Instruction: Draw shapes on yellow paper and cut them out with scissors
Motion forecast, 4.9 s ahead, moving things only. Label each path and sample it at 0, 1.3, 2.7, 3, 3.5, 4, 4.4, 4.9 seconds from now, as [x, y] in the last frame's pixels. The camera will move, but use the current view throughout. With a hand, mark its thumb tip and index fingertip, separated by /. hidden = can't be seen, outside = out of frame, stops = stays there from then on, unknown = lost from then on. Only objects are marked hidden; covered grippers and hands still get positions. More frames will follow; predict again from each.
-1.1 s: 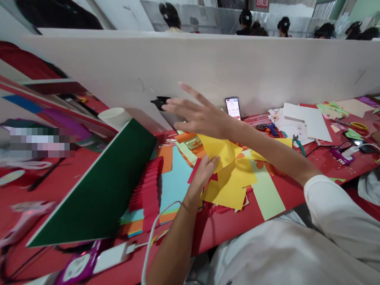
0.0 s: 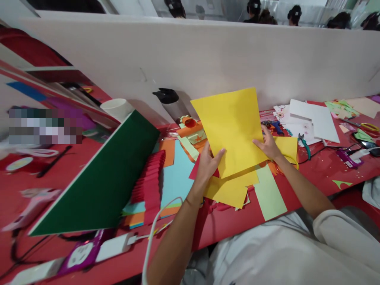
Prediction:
large yellow paper sheet: [232, 131] [181, 113] [170, 110] [172, 108] [178, 108] [179, 108] stops
orange and yellow handled scissors: hidden [279, 158] [248, 154] stops
left hand: [227, 148]/[220, 138] [209, 141]/[209, 137] [218, 144]/[215, 143] [220, 144]/[216, 143] stops
right hand: [252, 139]/[256, 122] [282, 163]/[280, 155] [243, 163]/[243, 159] [244, 162]/[243, 158] stops

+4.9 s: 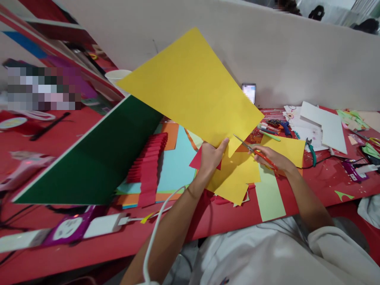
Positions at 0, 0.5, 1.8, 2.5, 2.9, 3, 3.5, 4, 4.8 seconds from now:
large yellow paper sheet: [193, 93] [195, 93] [201, 99] [223, 113] [221, 121] [220, 122] [222, 122] stops

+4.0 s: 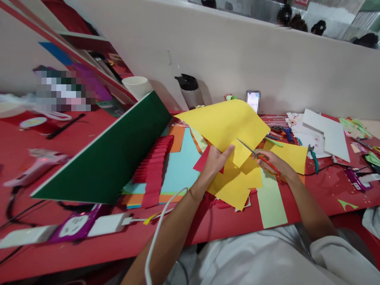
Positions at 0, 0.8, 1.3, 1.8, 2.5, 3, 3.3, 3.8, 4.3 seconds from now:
right hand: [252, 163]/[254, 162] [258, 164]/[258, 163] [256, 165]/[262, 158] stops

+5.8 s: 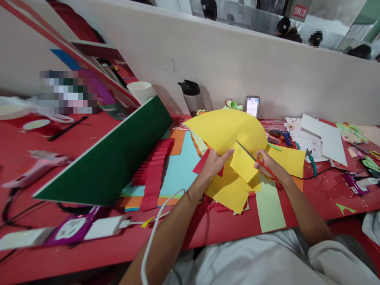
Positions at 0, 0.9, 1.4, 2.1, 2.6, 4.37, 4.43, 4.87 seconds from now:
large yellow paper sheet: [232, 136] [230, 136] [231, 136] [237, 143] [237, 143] [229, 140] [229, 140] [238, 147]
orange and yellow handled scissors: [258, 162] [257, 161] [257, 160] [255, 160] [255, 160] [285, 143] [285, 141] [278, 146]
left hand: [235, 147]/[232, 136] [238, 149]/[235, 138] [233, 146]/[233, 138] [237, 148]/[233, 137] [236, 149]/[233, 137] [225, 153]/[229, 142] [225, 153]/[229, 144] unknown
right hand: [250, 164]/[257, 159] [249, 164]/[257, 159] [248, 165]/[258, 159] [247, 164]/[255, 160] [246, 164]/[256, 159] [276, 144]/[279, 141] [275, 146]/[276, 142] [267, 150]/[272, 144]

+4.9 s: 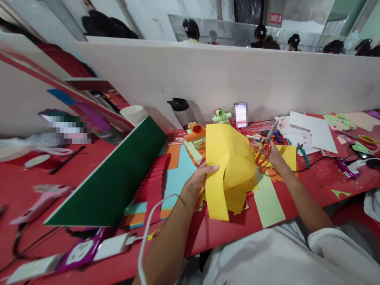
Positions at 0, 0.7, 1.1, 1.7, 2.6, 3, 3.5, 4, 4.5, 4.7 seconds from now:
large yellow paper sheet: [229, 150] [244, 157] [246, 143] [245, 147] [227, 135] [223, 138] [220, 141] stops
orange and yellow handled scissors: [266, 143] [275, 142] [276, 146] [274, 147] [275, 141] [261, 156] [258, 153] stops
right hand: [255, 148]/[261, 142] [261, 145]/[266, 144] [269, 138]/[269, 140] [264, 140]/[268, 145] [273, 145]/[268, 143] [260, 156]/[255, 159] [254, 155]/[254, 159] stops

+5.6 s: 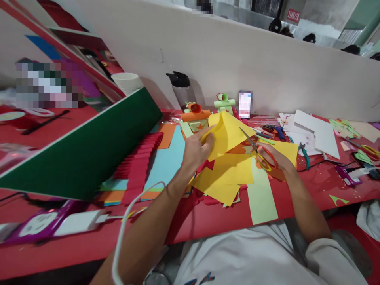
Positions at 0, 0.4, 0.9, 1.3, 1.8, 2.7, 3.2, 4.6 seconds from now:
large yellow paper sheet: [227, 133] [229, 138] [228, 141] [232, 119] [238, 113] [235, 113] [236, 115] [240, 121]
orange and yellow handled scissors: [256, 149] [255, 154] [254, 156] [253, 145] [255, 143] [254, 142] [255, 142] [257, 144]
left hand: [213, 134]/[216, 133] [212, 144]/[218, 137] [210, 147]/[208, 151] [209, 130]/[214, 127] [212, 130]/[212, 130] [212, 130]/[213, 128] [216, 133]/[215, 131] [219, 136]/[220, 134]
right hand: [254, 146]/[253, 154] [252, 149]/[252, 160] [249, 155]/[251, 162] [251, 149]/[249, 151] [251, 148]/[251, 149] stops

